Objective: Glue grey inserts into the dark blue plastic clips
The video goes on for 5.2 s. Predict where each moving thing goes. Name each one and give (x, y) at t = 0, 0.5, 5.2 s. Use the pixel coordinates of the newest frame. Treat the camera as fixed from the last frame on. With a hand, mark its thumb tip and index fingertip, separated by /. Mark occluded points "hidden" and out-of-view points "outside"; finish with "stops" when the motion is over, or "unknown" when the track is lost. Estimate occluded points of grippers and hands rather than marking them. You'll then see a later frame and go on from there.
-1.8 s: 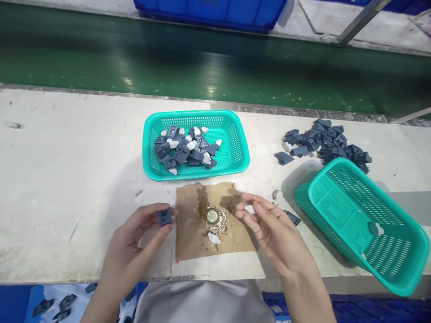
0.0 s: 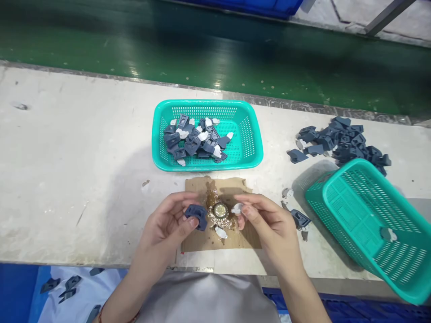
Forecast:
dark blue plastic clip: (196, 216) (205, 219) hidden
small grey insert: (237, 208) (231, 222) hidden
left hand: (198, 213)/(198, 200) (210, 219)/(207, 210) (66, 303)/(54, 304)
right hand: (241, 205)/(234, 202) (232, 226)/(231, 222) (76, 257)/(78, 244)

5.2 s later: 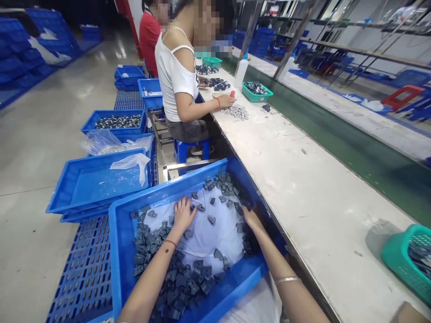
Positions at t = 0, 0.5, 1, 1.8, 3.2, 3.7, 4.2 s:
white liner sheet: (205, 230) (207, 232) (187, 228) (231, 246) (236, 255) (239, 242) (242, 230)
left hand: (196, 207)/(193, 200) (198, 219)/(196, 216) (198, 194)/(183, 207) (238, 188)/(237, 181) (247, 220)/(247, 218) unknown
right hand: (237, 204)/(239, 199) (229, 207)/(236, 200) (199, 228)/(188, 224) (252, 269)/(238, 249) (245, 266)/(241, 259) (217, 220)/(218, 212) (247, 215)/(251, 209)

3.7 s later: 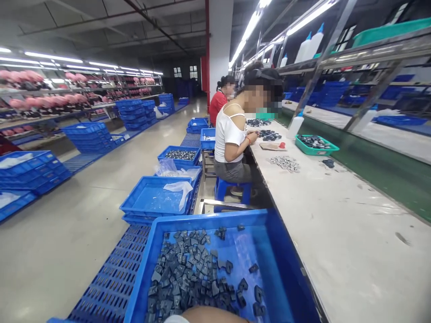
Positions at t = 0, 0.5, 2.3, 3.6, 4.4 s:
white liner sheet: outside (267, 313) (288, 272) stops
handful of dark blue clips: hidden hidden (218, 266) outside outside
right hand: (239, 281)/(241, 269) (281, 296)/(290, 292) (213, 265)/(217, 255) (292, 322)/(277, 305) unknown

